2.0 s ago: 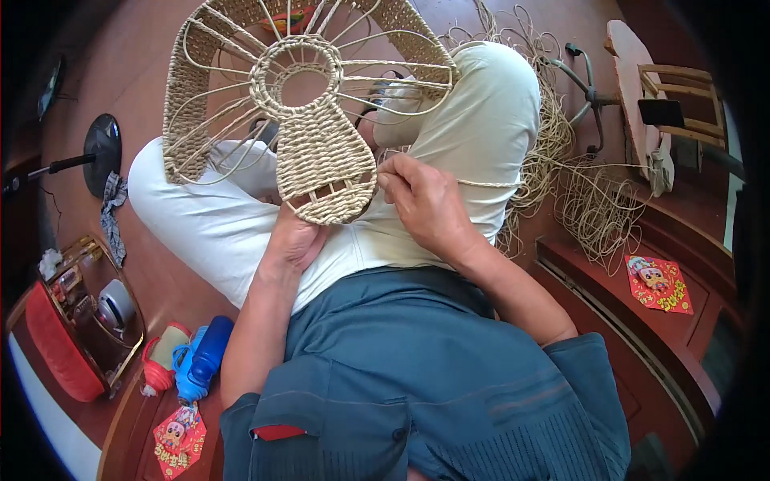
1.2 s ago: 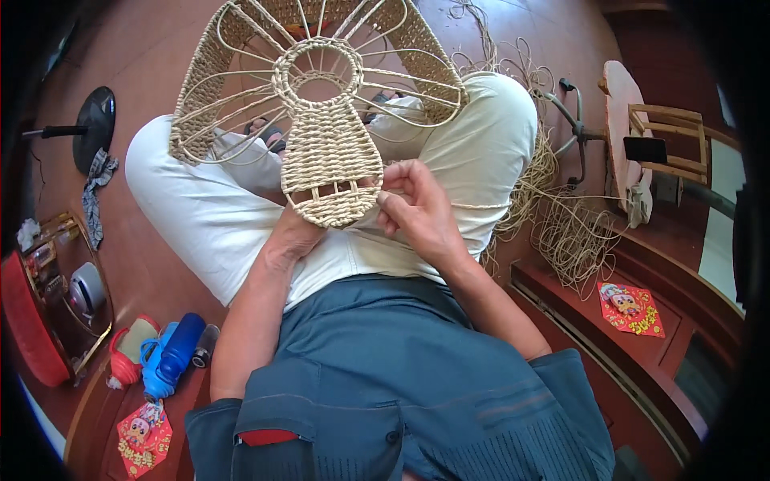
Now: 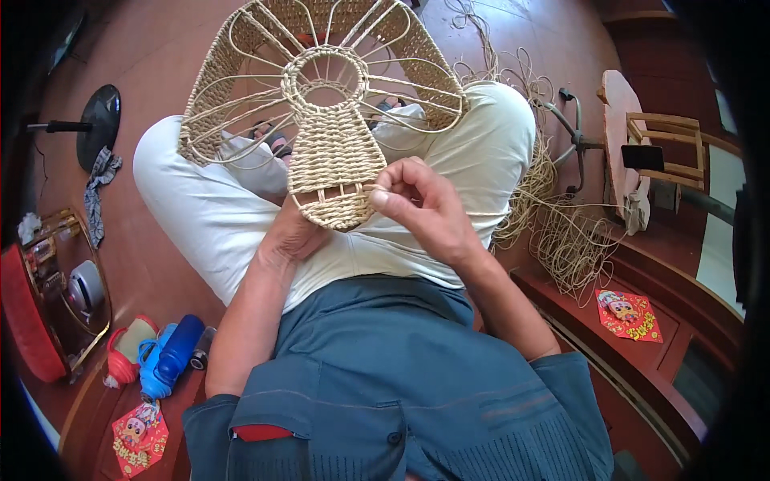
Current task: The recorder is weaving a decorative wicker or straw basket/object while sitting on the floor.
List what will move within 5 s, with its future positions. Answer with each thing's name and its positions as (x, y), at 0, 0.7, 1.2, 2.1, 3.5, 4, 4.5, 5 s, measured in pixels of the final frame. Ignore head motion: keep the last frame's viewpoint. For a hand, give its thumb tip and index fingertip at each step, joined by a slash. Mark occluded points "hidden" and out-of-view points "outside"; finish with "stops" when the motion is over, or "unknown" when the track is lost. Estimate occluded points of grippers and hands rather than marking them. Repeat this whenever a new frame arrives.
straw weaving cord: (377, 189) (541, 193) (511, 252) (393, 212) (391, 183) (376, 185) (394, 200) (364, 178)
left hand: (338, 186)/(350, 164) (372, 199)/(392, 180) (396, 206)/(413, 197) (365, 203)/(364, 180) (342, 194)/(349, 165) (333, 185)/(339, 155) (362, 221)/(360, 165) (62, 248)/(66, 234)
right hand: (375, 195)/(377, 188) (703, 225)/(696, 236) (672, 314)/(665, 314) (389, 190)/(387, 154) (387, 199)/(394, 166) (379, 193)/(385, 178) (418, 195)/(412, 187) (595, 145)/(593, 146)

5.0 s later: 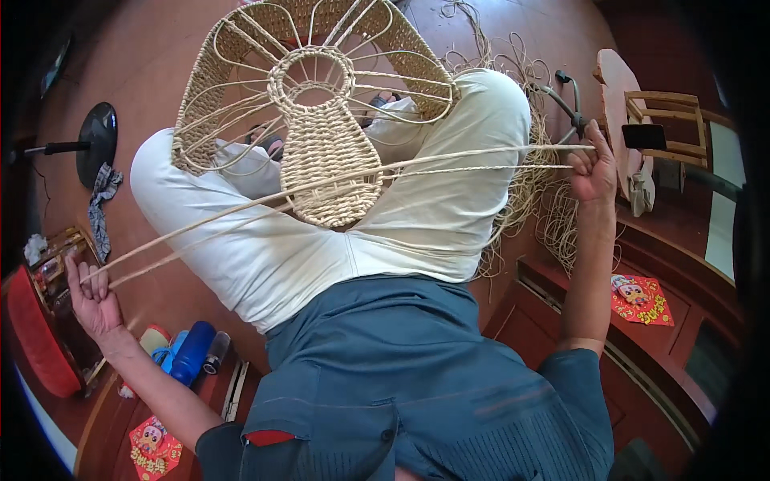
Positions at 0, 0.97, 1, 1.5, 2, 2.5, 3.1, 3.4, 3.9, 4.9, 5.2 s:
straw weaving cord: (355, 176) (442, 152) (459, 161) (387, 179) (382, 176) (380, 182) (344, 190) (325, 196) (311, 196) (302, 201) (284, 216)
left hand: (69, 265)/(72, 252) (365, 188)/(388, 174) (415, 189)/(438, 178) (337, 198)/(347, 189) (261, 188)/(263, 179) (306, 200)/(306, 170) (318, 209)/(297, 157) (319, 210)/(300, 156) (288, 207)/(292, 165) (304, 205)/(297, 176) (265, 228)/(254, 203)
right hand: (594, 126)/(592, 127) (549, 148)/(526, 110) (489, 173)/(460, 127) (450, 176)/(442, 138) (408, 183)/(406, 174) (405, 187)/(411, 185) (365, 196)/(363, 180) (342, 195)/(343, 184) (326, 196)/(327, 180) (331, 213)/(311, 200) (327, 211)/(311, 196)

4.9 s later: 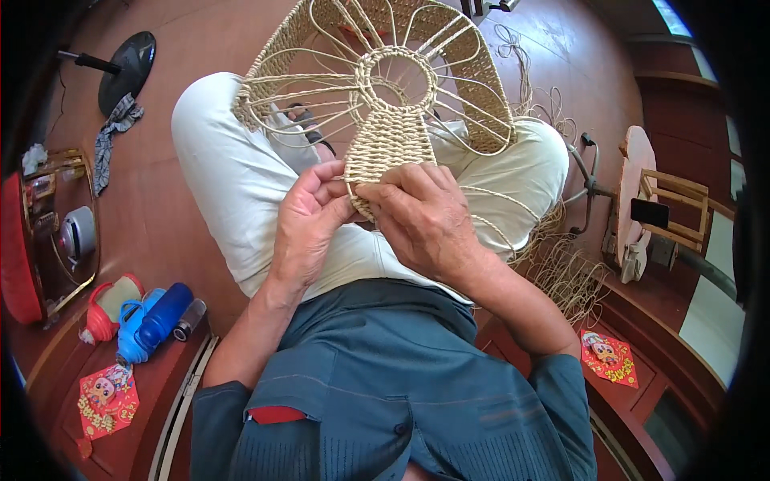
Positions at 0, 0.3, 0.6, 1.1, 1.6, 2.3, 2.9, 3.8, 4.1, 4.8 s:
woven straw basket: (389, 101) (390, 101) (397, 101) stops
straw weaving cord: (354, 190) (327, 199) (197, 216) (306, 194) (270, 202) (172, 216) (331, 193) (326, 195) (322, 201) (344, 196)
left hand: (355, 195)/(349, 165) (305, 206)/(301, 178) (62, 248)/(58, 235) (265, 206)/(267, 198) (199, 200)/(197, 159) (48, 257)/(47, 267) (265, 203)/(272, 205) (316, 199)/(319, 187) (310, 209)/(302, 210) (334, 199)/(324, 193)
right hand: (380, 210)/(367, 193) (378, 207)/(368, 188) (373, 219)/(376, 195) (372, 220)/(375, 195) (371, 220)/(372, 197) (370, 222)/(370, 198) (471, 219)/(492, 193) (427, 206)/(441, 179) (407, 206)/(412, 188) (346, 208)/(368, 183)

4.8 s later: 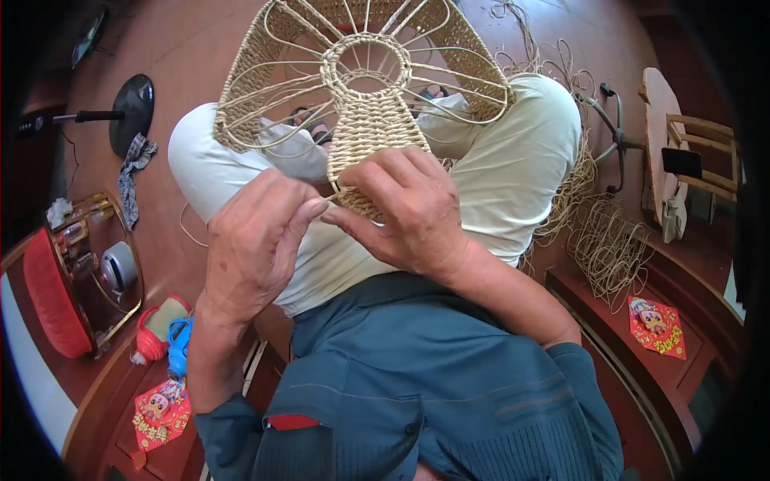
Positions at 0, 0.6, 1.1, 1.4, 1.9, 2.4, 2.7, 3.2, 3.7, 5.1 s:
woven straw basket: (366, 90) (364, 92) (365, 95) (361, 95) (365, 78) (364, 73) (365, 74) (355, 85) (357, 91) (365, 91)
straw weaving cord: (328, 200) (287, 192) (281, 193) (319, 198) (296, 212) (278, 229) (225, 239) (257, 217) (272, 201) (199, 152)
left hand: (319, 205)/(308, 201) (322, 215)/(327, 199) (327, 215)/(343, 192) (322, 202)/(319, 173) (350, 194)/(335, 160) (240, 239)/(248, 200) (135, 258)/(143, 259) (97, 271)/(93, 267) (245, 231)/(247, 225) (121, 178)/(132, 167)
right hand: (339, 210)/(354, 181) (364, 186)/(373, 181) (367, 186)/(373, 178) (371, 187)/(372, 182) (362, 190)/(364, 183) (343, 208)/(337, 202) (333, 208)/(334, 199) (338, 192)/(343, 187) (346, 186)/(354, 178) (359, 176)/(364, 168)

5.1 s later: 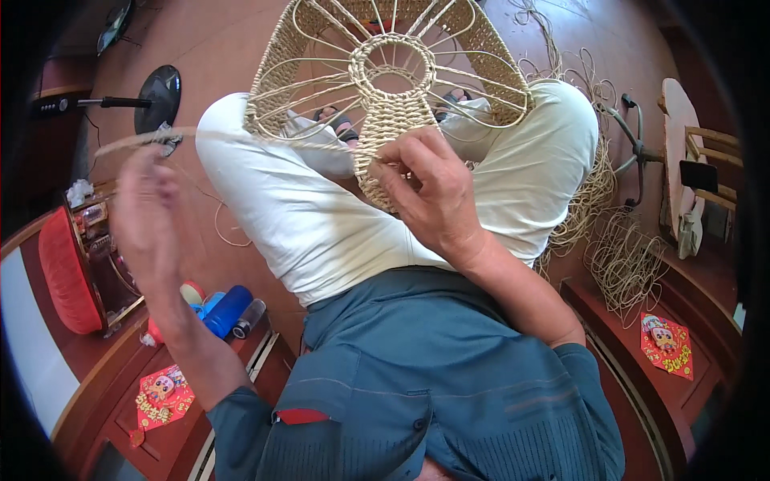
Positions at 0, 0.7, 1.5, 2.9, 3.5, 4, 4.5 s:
straw weaving cord: (229, 137) (345, 133) (345, 167) (386, 165) (397, 169) (415, 166) (395, 170)
left hand: (150, 157)/(160, 149) (363, 205)/(372, 178) (342, 179)/(345, 152) (381, 177)/(383, 171) (380, 178)/(388, 169) (391, 190)/(406, 172) (376, 169)/(386, 154)
right hand: (382, 170)/(387, 163) (390, 169)/(393, 162) (440, 174)/(419, 141) (397, 174)/(385, 169) (411, 179)/(393, 168) (419, 189)/(423, 167) (403, 183)/(410, 171)

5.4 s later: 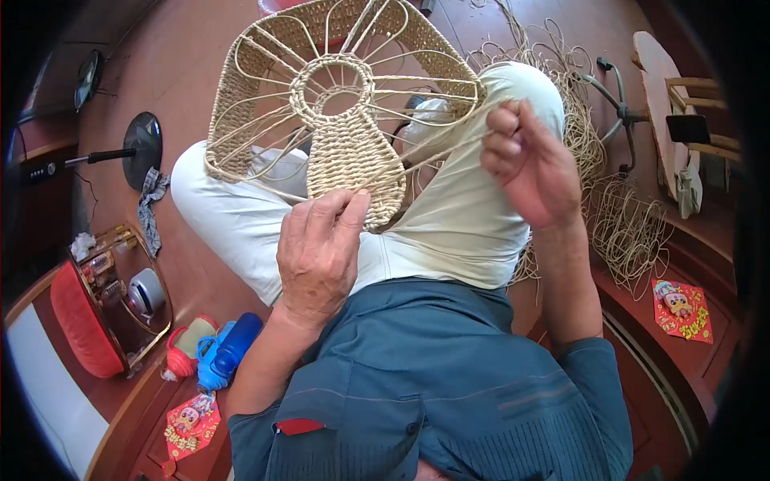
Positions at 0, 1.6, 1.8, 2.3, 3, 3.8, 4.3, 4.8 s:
straw weaving cord: (439, 144) (418, 124) (408, 119) (377, 106) (394, 139) (361, 186) (387, 189) (390, 183)
left hand: (350, 222)/(366, 192) (346, 222)/(364, 194) (350, 211)/(360, 193) (332, 219)/(353, 199) (308, 214)/(333, 193) (337, 206)/(364, 186) (376, 194)/(379, 186) (386, 193)/(383, 187)
right hand: (536, 107)/(513, 109) (364, 198)/(357, 188) (356, 206)/(350, 193) (359, 200)/(350, 185) (371, 199)/(357, 186) (395, 190)/(387, 184) stops

